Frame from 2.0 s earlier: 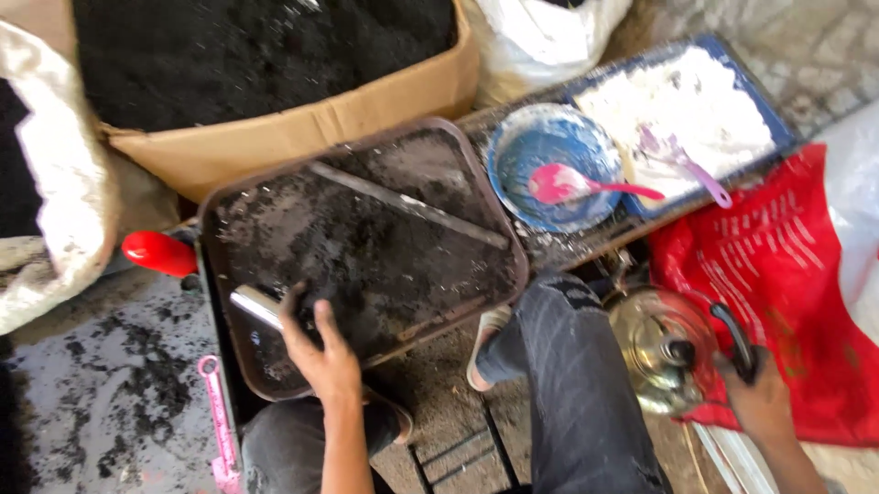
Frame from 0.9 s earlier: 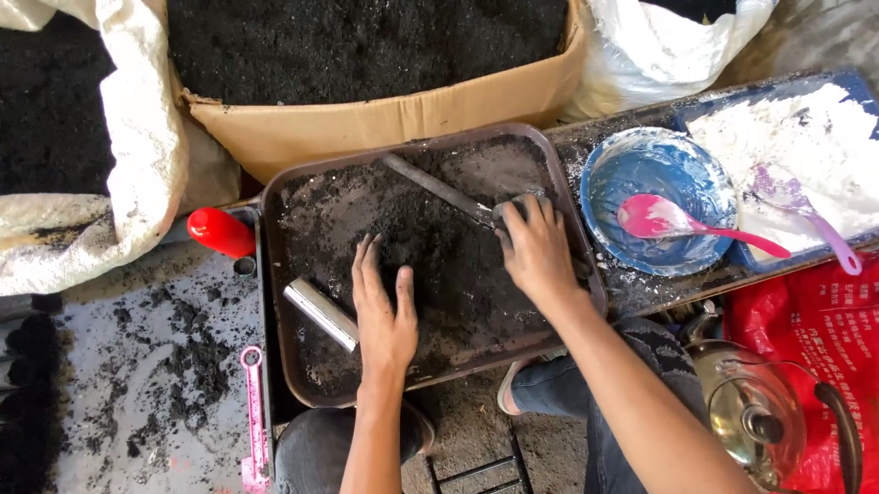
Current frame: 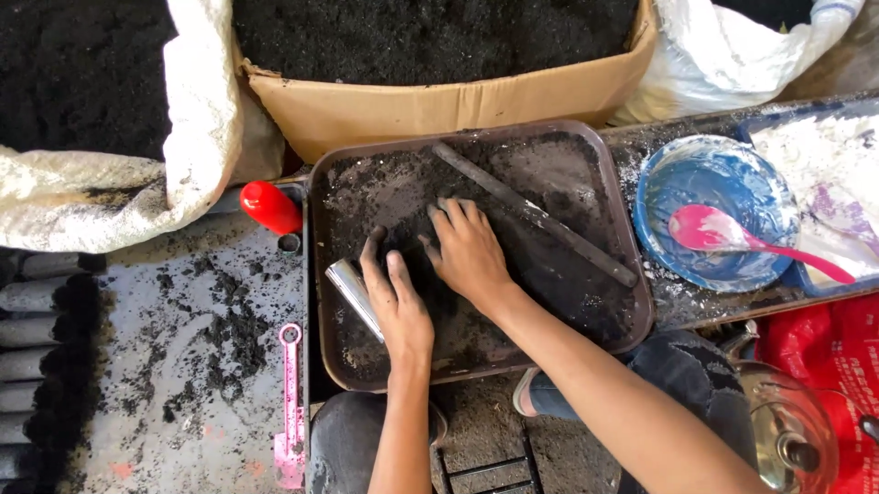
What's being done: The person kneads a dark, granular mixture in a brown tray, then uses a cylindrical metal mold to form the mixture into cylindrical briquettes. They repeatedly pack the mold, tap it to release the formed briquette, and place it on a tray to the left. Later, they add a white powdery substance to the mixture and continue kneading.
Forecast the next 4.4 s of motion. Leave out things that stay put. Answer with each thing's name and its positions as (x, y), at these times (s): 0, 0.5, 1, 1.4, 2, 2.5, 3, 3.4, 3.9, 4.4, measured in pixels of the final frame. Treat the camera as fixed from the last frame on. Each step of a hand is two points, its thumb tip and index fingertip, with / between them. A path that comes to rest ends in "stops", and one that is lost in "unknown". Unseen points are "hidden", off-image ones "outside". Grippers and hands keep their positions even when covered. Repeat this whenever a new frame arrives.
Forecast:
long dark rod: (534, 214) (534, 214) (534, 214) (534, 214) (534, 214) (534, 214) (534, 214) (534, 214) (526, 208) (475, 142)
clump of dark granular mixture: (416, 248) (421, 252) (456, 256) (449, 252) (434, 242) (450, 248) (427, 233) (420, 229) (436, 219) (437, 216)
left hand: (391, 253)/(381, 231) (407, 256)/(391, 236) (437, 256)/(424, 222) (445, 252)/(431, 226) (434, 247)/(403, 213) (428, 239)/(399, 207) (425, 243)/(398, 215) (427, 238)/(399, 208) stops
right hand: (427, 245)/(430, 211) (431, 247)/(439, 244) (469, 307)/(442, 220) (451, 258)/(443, 235) (445, 253)/(426, 224) (465, 340)/(457, 250) (426, 235)/(416, 226) (426, 246)/(408, 213) (544, 234)/(546, 211) (490, 153)/(485, 136)

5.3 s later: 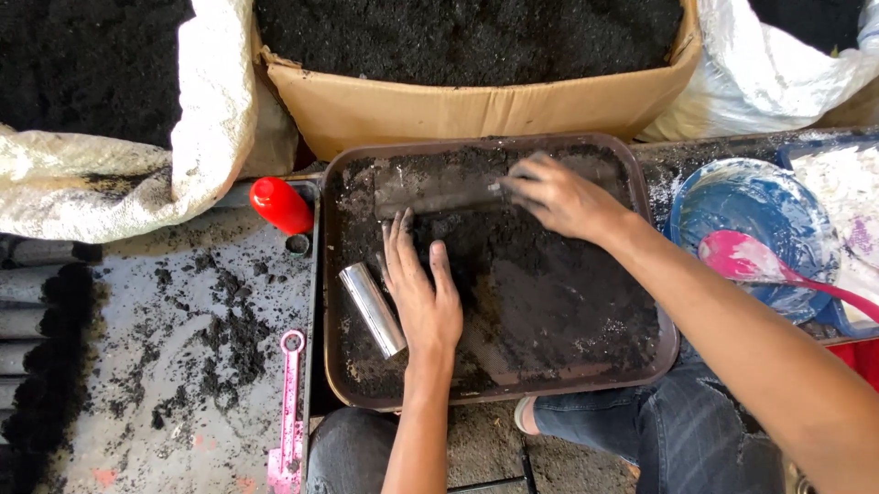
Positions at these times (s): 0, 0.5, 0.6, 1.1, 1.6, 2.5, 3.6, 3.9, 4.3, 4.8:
shiny metal cylindrical mold: (372, 310) (372, 310) (372, 310) (372, 310) (372, 310) (388, 294) (569, 227) stops
long dark rod: (494, 192) (496, 173) stops
clump of dark granular mixture: (471, 248) (466, 252) (470, 251) (442, 253) (428, 257) (461, 244) (435, 262) (454, 254) (439, 258) (408, 263)
left hand: (437, 245)/(406, 214) (429, 245)/(372, 233) (427, 244)/(375, 229) (438, 253)/(433, 232) (424, 260)/(410, 239) (292, 264)/(257, 261) (287, 246)/(316, 235) (412, 241)/(392, 218) (395, 238)/(385, 215) (361, 264)/(355, 250)
right hand: (515, 201)/(503, 191) (543, 222)/(568, 202) (510, 233)/(524, 207) (441, 238)/(444, 225) (436, 247)/(444, 241) (414, 341)/(418, 302) (435, 403)/(415, 362) (517, 374)/(504, 303) (429, 308)/(420, 221) (429, 265)/(421, 235)

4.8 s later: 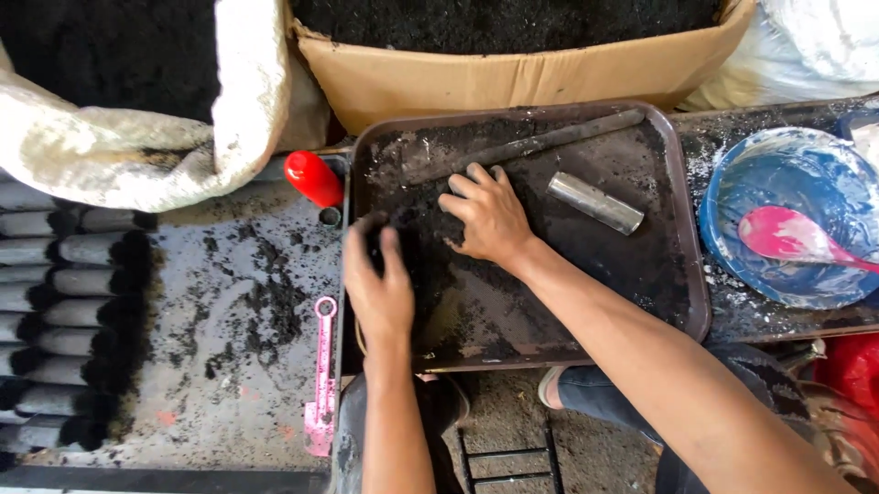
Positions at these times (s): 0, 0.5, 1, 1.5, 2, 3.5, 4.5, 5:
clump of dark granular mixture: (433, 233) (476, 231) (516, 215) (506, 201) (526, 203) (515, 207) (529, 220) (523, 191)
left hand: (386, 232)/(381, 218) (440, 242)/(375, 226) (536, 215)/(476, 175) (518, 196)/(498, 184) (579, 262)/(558, 196) (569, 213)/(485, 174) (592, 293)/(558, 206) (563, 209)/(543, 186)
right hand: (454, 237)/(446, 207) (554, 296)/(546, 238) (587, 258)/(586, 232) (607, 247)/(599, 242) (612, 240)/(602, 231) (611, 231)/(607, 216) stops

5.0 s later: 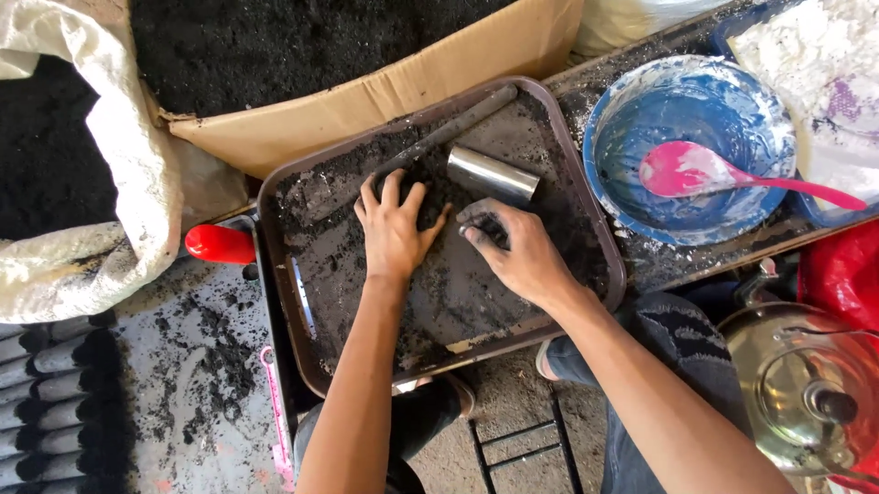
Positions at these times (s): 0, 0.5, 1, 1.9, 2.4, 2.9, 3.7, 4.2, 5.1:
clump of dark granular mixture: (412, 203) (417, 206) (411, 222) (435, 231) (390, 236) (424, 247) stops
left hand: (448, 211)/(422, 195) (447, 215)/(428, 209) (405, 231)/(365, 212) (462, 247)/(429, 206) (382, 233)/(355, 208) (350, 233)/(335, 220) (177, 257)/(171, 241) (159, 261)/(158, 246) (350, 294)/(303, 290)
right hand: (464, 230)/(462, 215) (466, 224)/(465, 214) (465, 220)/(466, 208) (442, 218)/(431, 197) (366, 236)/(366, 206) (401, 149)/(406, 132) (290, 224)/(276, 183) (282, 269)/(266, 264) (430, 246)/(419, 220)

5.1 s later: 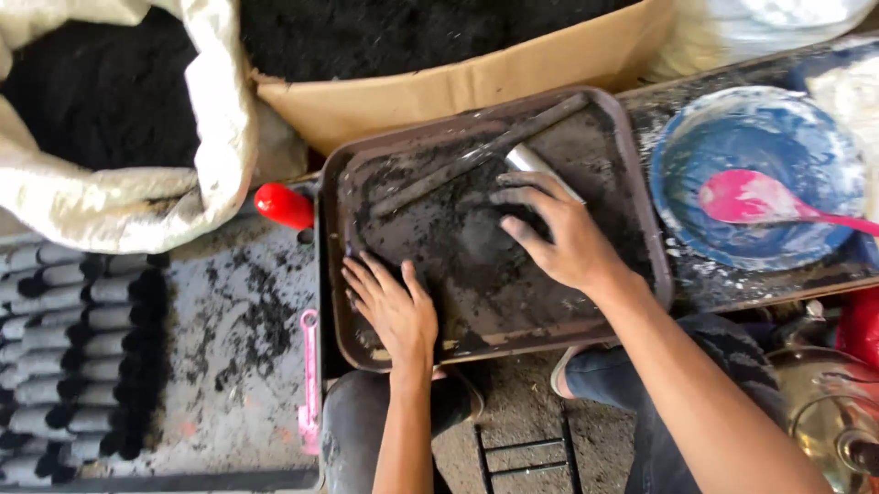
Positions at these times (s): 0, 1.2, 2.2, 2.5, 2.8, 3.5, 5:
clump of dark granular mixture: (483, 240) (438, 247) (449, 244) (440, 248) (439, 247) (452, 239) (427, 235)
left hand: (407, 264)/(362, 253) (372, 228)/(372, 207) (401, 220)/(396, 204) (387, 222)/(386, 207) (399, 228)/(403, 216) (390, 219)/(393, 212) (380, 211)/(393, 210)
right hand: (504, 221)/(496, 196) (432, 267)/(426, 242) (440, 293)/(415, 216) (448, 276)/(429, 239) (442, 263)/(434, 247) (479, 200)/(498, 161) (413, 230)/(423, 242)

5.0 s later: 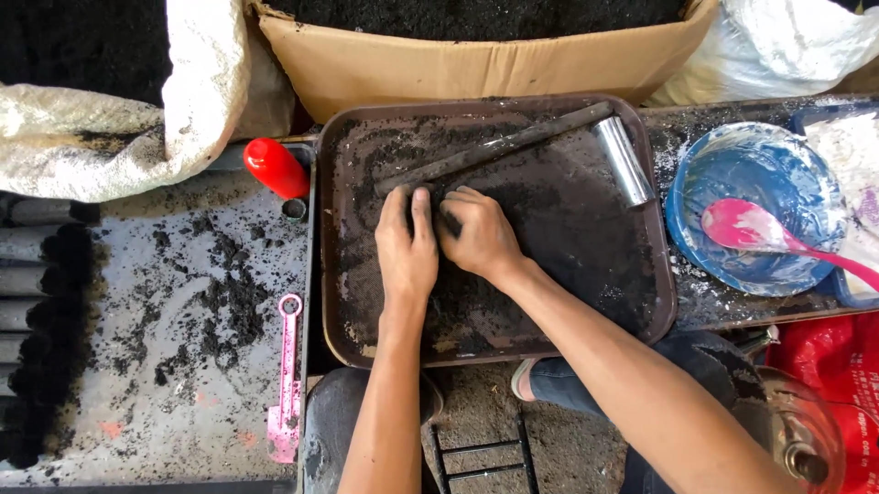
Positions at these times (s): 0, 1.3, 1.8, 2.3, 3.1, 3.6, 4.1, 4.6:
clump of dark granular mixture: (442, 224) (457, 246) (448, 238) (440, 243) (501, 218) (519, 206) (529, 217) (511, 203)
left hand: (419, 189)/(426, 191) (418, 195)/(420, 187) (431, 210)/(434, 200) (431, 241)/(382, 230) (508, 239)/(489, 213) (543, 239)/(523, 182) (565, 250)/(554, 178) (532, 207)/(519, 186)
right hand: (438, 217)/(448, 231) (437, 306)/(443, 204) (446, 253)/(439, 238) (465, 278)/(444, 228) (586, 207)/(593, 190) (582, 198)/(590, 179) (588, 193)/(595, 175) (583, 196)/(589, 180)

